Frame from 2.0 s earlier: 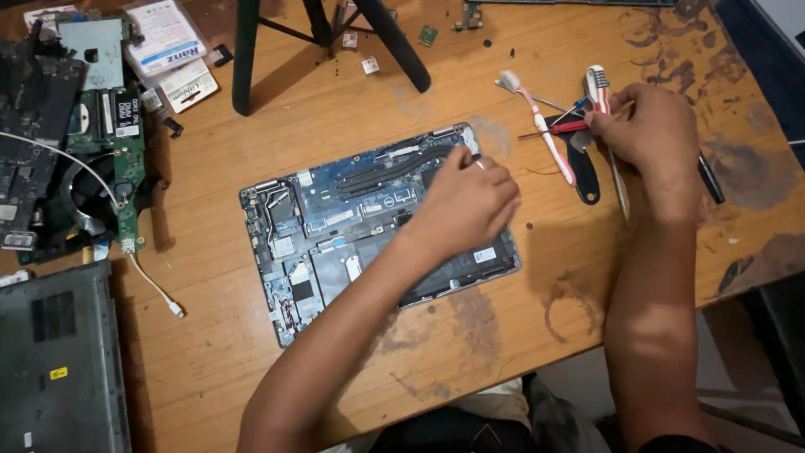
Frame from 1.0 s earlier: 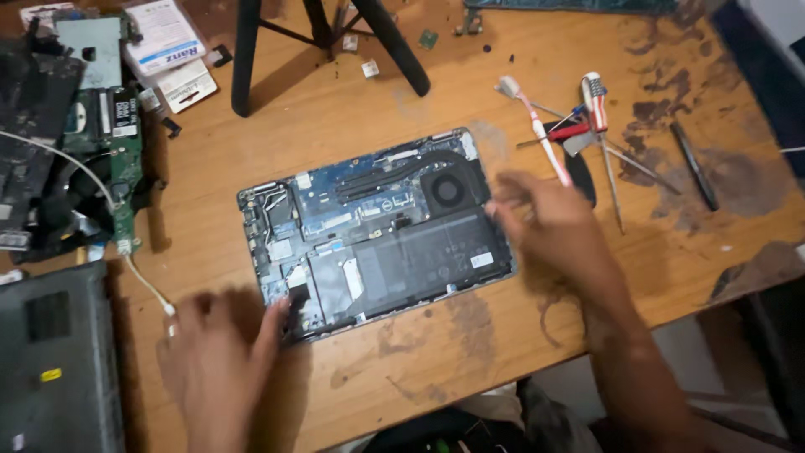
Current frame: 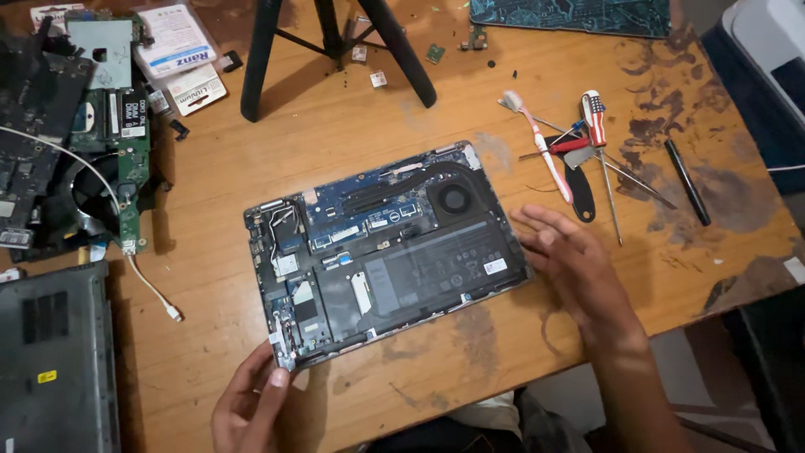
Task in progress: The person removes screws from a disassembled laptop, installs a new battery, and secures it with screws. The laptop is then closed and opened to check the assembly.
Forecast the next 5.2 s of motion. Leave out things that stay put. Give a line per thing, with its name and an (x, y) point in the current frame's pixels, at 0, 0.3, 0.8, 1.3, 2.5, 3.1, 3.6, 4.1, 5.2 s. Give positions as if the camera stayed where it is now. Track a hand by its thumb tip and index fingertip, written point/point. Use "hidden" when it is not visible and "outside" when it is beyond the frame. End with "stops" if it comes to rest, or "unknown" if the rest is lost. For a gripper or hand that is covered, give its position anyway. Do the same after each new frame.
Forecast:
grey Dell laptop without bottom cover: (385, 254) (378, 258) (378, 260) (379, 269) (376, 277) (373, 281) (366, 252) (373, 205) (373, 206)
left hand: (282, 372)/(279, 342) (266, 363)/(263, 341) (262, 362)/(256, 347) (256, 361)/(253, 349) (374, 391)/(343, 332) (401, 400)/(378, 357) (407, 397)/(387, 356) (407, 395)/(388, 355) (383, 377)/(373, 346)
right hand: (546, 234)/(525, 211) (530, 239)/(507, 213) (511, 242)/(492, 218) (500, 268)/(488, 211) (428, 369)/(389, 317) (432, 345)/(398, 315) (436, 222)/(423, 186) unknown

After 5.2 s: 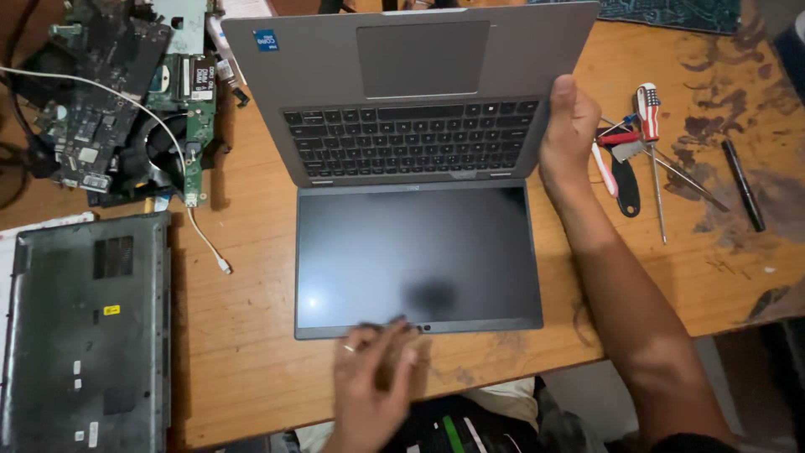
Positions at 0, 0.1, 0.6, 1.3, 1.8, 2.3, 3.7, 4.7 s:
left hand: (408, 345)/(401, 314) (359, 304)/(360, 293) (228, 51)/(232, 29) (233, 54)/(239, 46) (236, 62)/(239, 46) stops
right hand: (568, 81)/(530, 102) (570, 83)/(531, 106) (559, 91)/(535, 114) (561, 94)/(533, 109) (565, 94)/(532, 106) (564, 94)/(542, 121) (568, 97)/(547, 126) (569, 97)/(541, 124)

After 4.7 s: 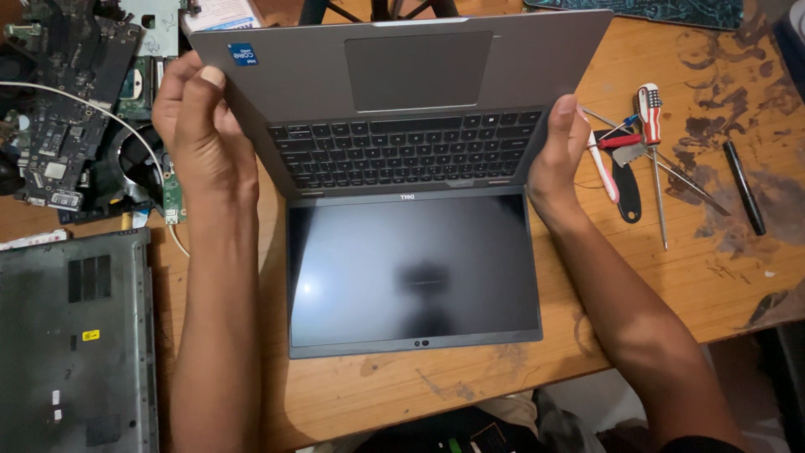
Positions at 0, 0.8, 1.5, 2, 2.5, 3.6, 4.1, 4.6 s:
left hand: (211, 72)/(213, 59) (212, 71)/(210, 60) (212, 76)/(211, 63) (213, 70)/(215, 55) (211, 67)/(217, 58) (203, 80)/(205, 78) (175, 52)/(203, 80) (177, 55)/(207, 82)

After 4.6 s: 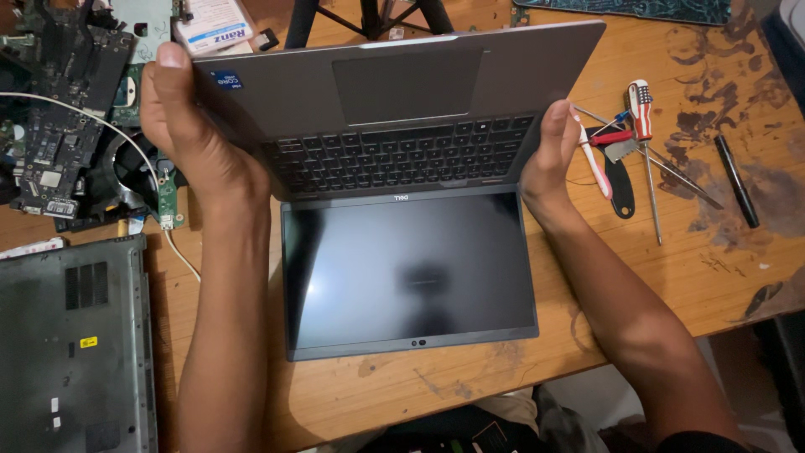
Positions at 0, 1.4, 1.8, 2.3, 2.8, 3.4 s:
grey Dell laptop without bottom cover: (401, 195) (402, 207) (406, 234) (411, 267) stops
left hand: (166, 57)/(198, 83) (164, 122)/(176, 142) (170, 197)/(181, 205) (228, 345)/(232, 316) (276, 367)/(262, 341) (307, 365)/(277, 340)
right hand: (564, 107)/(542, 133) (594, 106)/(551, 85) (605, 96)/(524, 125) (594, 100)/(522, 122) (571, 104)/(514, 128) (536, 112)/(497, 137)

